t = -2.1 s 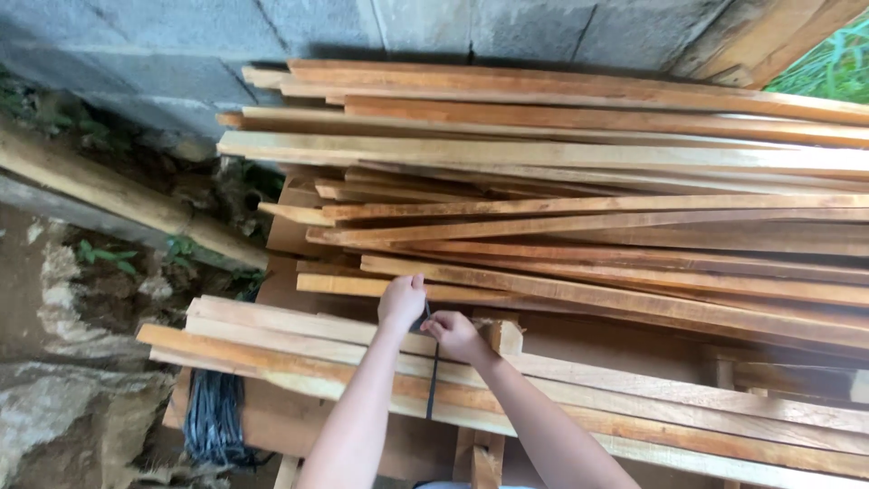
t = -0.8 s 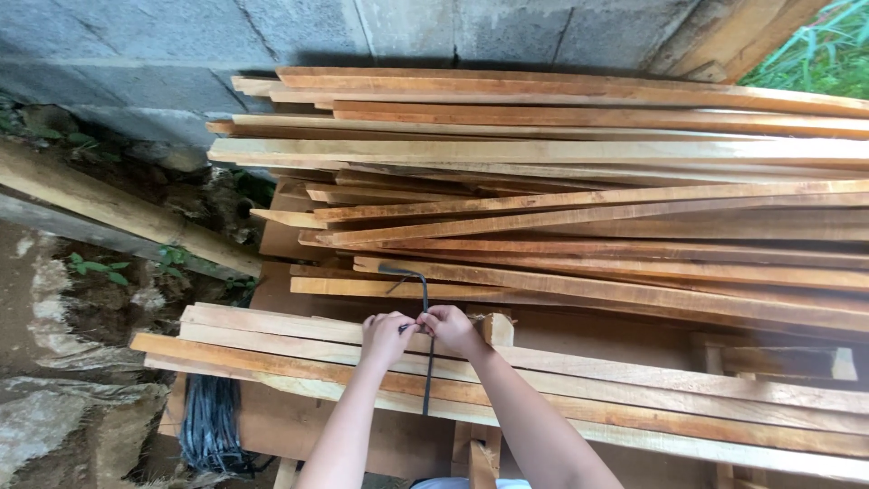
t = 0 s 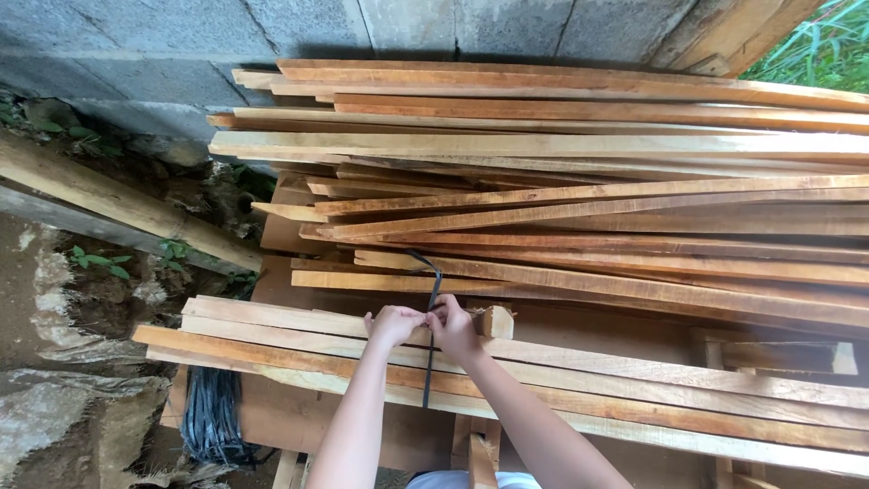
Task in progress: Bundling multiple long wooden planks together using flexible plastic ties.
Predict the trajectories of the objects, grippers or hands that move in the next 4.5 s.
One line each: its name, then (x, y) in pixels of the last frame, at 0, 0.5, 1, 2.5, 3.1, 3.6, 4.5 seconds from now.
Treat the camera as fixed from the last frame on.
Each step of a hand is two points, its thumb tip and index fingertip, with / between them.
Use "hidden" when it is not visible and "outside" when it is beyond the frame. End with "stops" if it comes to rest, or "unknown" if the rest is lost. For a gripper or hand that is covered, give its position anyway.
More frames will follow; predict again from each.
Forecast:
left hand: (424, 319)/(423, 318) (418, 318)/(422, 319) (420, 319)/(421, 320) (424, 289)/(414, 299) (439, 297)/(429, 300) (437, 320)/(432, 317) (432, 327)/(435, 322)
right hand: (428, 314)/(433, 304) (432, 319)/(426, 314) (431, 318)/(428, 319) (450, 361)/(449, 355) (429, 316)/(433, 315) (440, 294)/(432, 305) (427, 334)/(432, 307)

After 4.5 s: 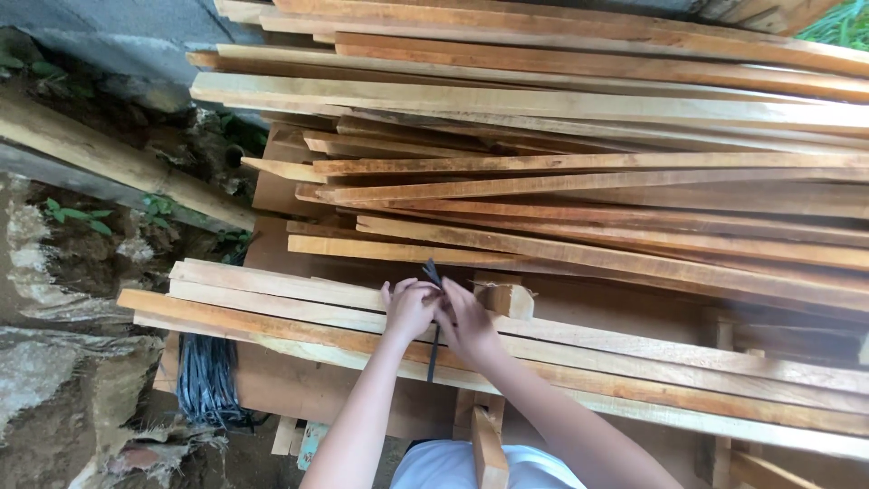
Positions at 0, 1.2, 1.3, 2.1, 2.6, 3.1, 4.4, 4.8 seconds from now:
black plastic tie: hidden hidden hidden hidden hidden hidden (206, 349) (224, 381)
bundle of long wooden planks: (530, 364) (548, 348) (547, 347) (525, 328) (519, 324) (538, 326) stops
left hand: (438, 302)/(440, 297) (454, 385)/(444, 332) (452, 386)/(442, 333) (416, 378)/(398, 334) (305, 361)/(296, 324) (198, 374)/(205, 369) (179, 369)/(165, 358) (172, 371)/(163, 359)
right hand: (436, 311)/(442, 283) (536, 402)/(544, 340) (535, 402)/(543, 340) (455, 358)/(455, 333) (293, 328)/(329, 293) (191, 403)/(189, 395) (203, 360)/(209, 350) (197, 356)/(201, 364)

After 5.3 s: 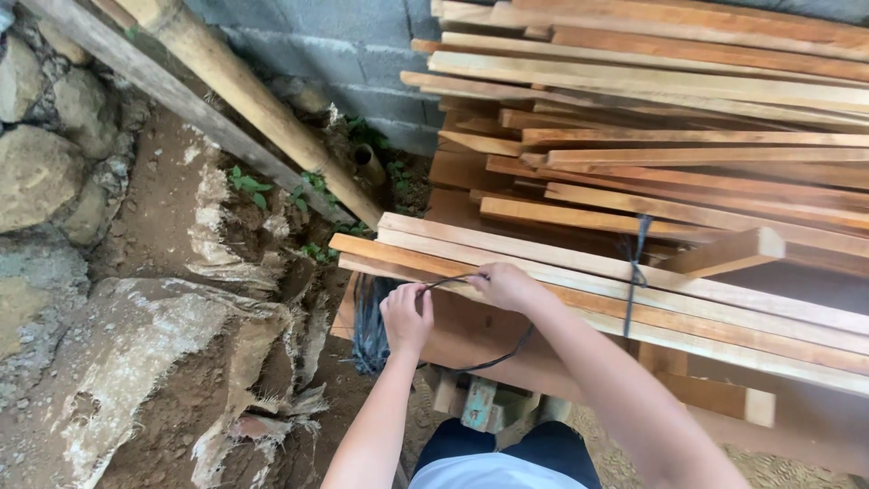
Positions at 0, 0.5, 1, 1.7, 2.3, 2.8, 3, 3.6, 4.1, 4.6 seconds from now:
black plastic tie: (509, 306) (720, 320) (850, 329) outside outside outside outside outside outside outside
bundle of long wooden planks: (699, 319) (699, 319) (699, 319) (745, 327) (758, 349) (781, 354) (789, 356) (817, 362) (850, 358) outside
left hand: (430, 293)/(425, 289) (664, 293)/(658, 289) (808, 318)/(789, 318) (862, 404)/(851, 347) (868, 408)/outside outside outside outside outside outside
right hand: (474, 281)/(479, 290) (677, 297)/(677, 293) (836, 336)/(824, 341) outside outside outside outside outside outside outside

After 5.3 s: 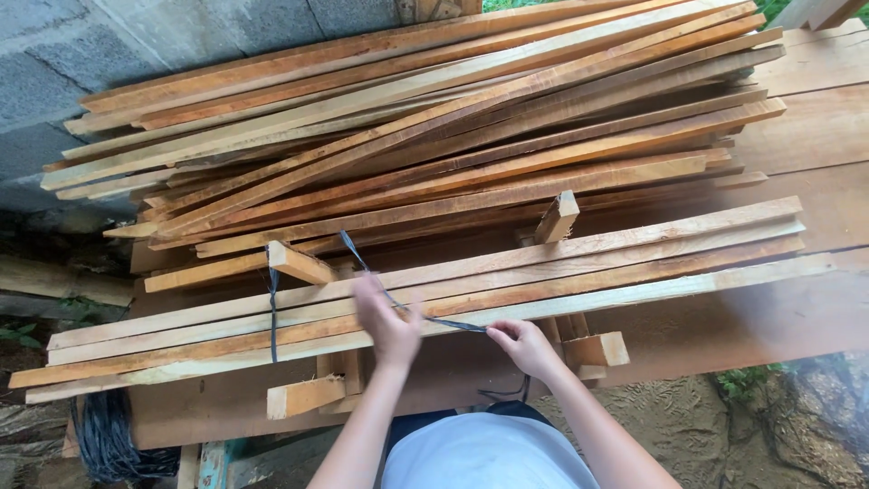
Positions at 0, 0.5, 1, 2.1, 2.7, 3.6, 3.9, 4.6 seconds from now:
black plastic tie: (462, 326) (449, 332) (478, 342) (492, 361) (503, 252) (486, 227) (493, 229) (493, 231)
bundle of long wooden planks: (428, 302) (428, 302) (428, 302) (445, 317) (460, 329) (443, 302) (446, 303) (454, 306)
left hand: (421, 292)/(378, 269) (439, 343)/(448, 348) (484, 355)/(488, 359) (473, 253)/(456, 269) (508, 241)/(512, 258) (490, 233)/(490, 243) stops
right hand: (490, 333)/(487, 331) (501, 314)/(491, 308) (483, 307)/(474, 306) (497, 340)/(496, 343) (498, 355)/(501, 357) (511, 297)/(500, 335) (506, 301)/(503, 337) (506, 308)/(506, 351)

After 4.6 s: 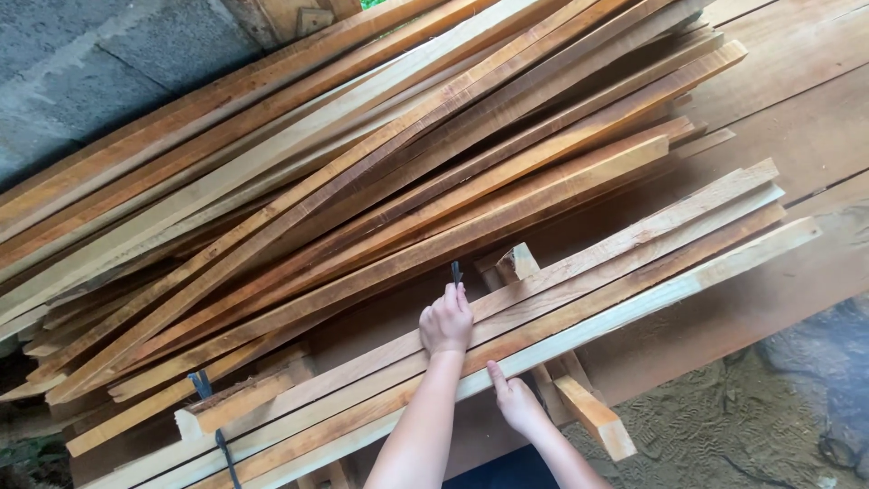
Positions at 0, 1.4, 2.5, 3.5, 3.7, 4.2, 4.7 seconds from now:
black plastic tie: (458, 277) (457, 274) (454, 293) (481, 354) (483, 340) (471, 335) (467, 329)
bundle of long wooden planks: (434, 367) (430, 364) (427, 385) stops
left hand: (456, 288)/(454, 297) (455, 286)/(454, 291) (459, 302)/(471, 315) (461, 306)/(469, 320) (459, 302)/(464, 308) (456, 301)/(462, 307) (441, 293)/(457, 305)
right hand: (491, 364)/(503, 412) (489, 367)/(499, 406) (501, 394)/(508, 418) (473, 321)/(479, 343) (477, 294)/(479, 310) (447, 267)/(456, 289) (469, 369)/(481, 345)

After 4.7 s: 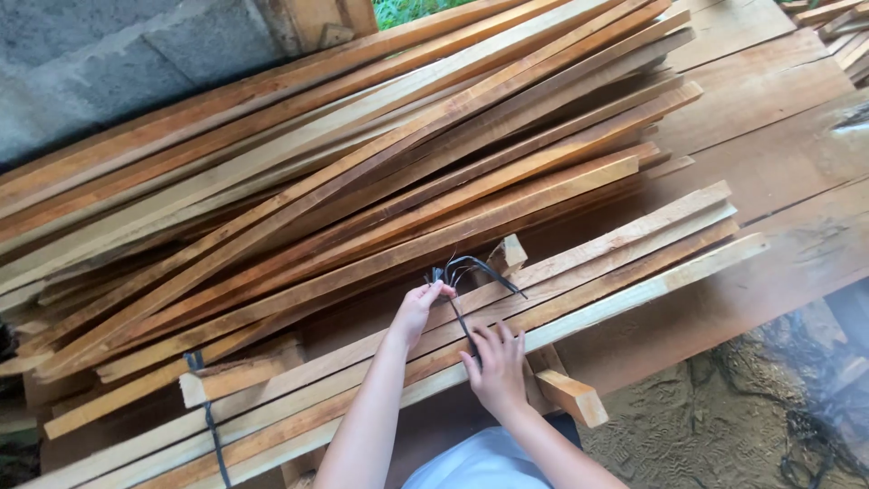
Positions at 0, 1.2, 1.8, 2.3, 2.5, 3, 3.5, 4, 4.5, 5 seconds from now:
black plastic tie: (460, 318) (464, 286) (459, 285) (453, 290) (451, 290) (462, 293) (468, 303) (467, 293) (467, 294) (461, 303)
left hand: (437, 283)/(452, 295) (449, 267)/(460, 273) (469, 283)/(462, 297) (439, 282)/(417, 276) (455, 284)/(441, 298) (450, 277)/(456, 290) (468, 296)/(465, 291) (461, 293)/(462, 291) stops
right hand: (462, 355)/(473, 332) (473, 311)/(465, 312) (465, 299)/(461, 302) (458, 292)/(461, 306) (459, 291)/(459, 306) (460, 290)/(456, 298) (466, 279)/(463, 293) (470, 298)/(464, 287) (469, 306)/(472, 308) (462, 313)/(456, 310)

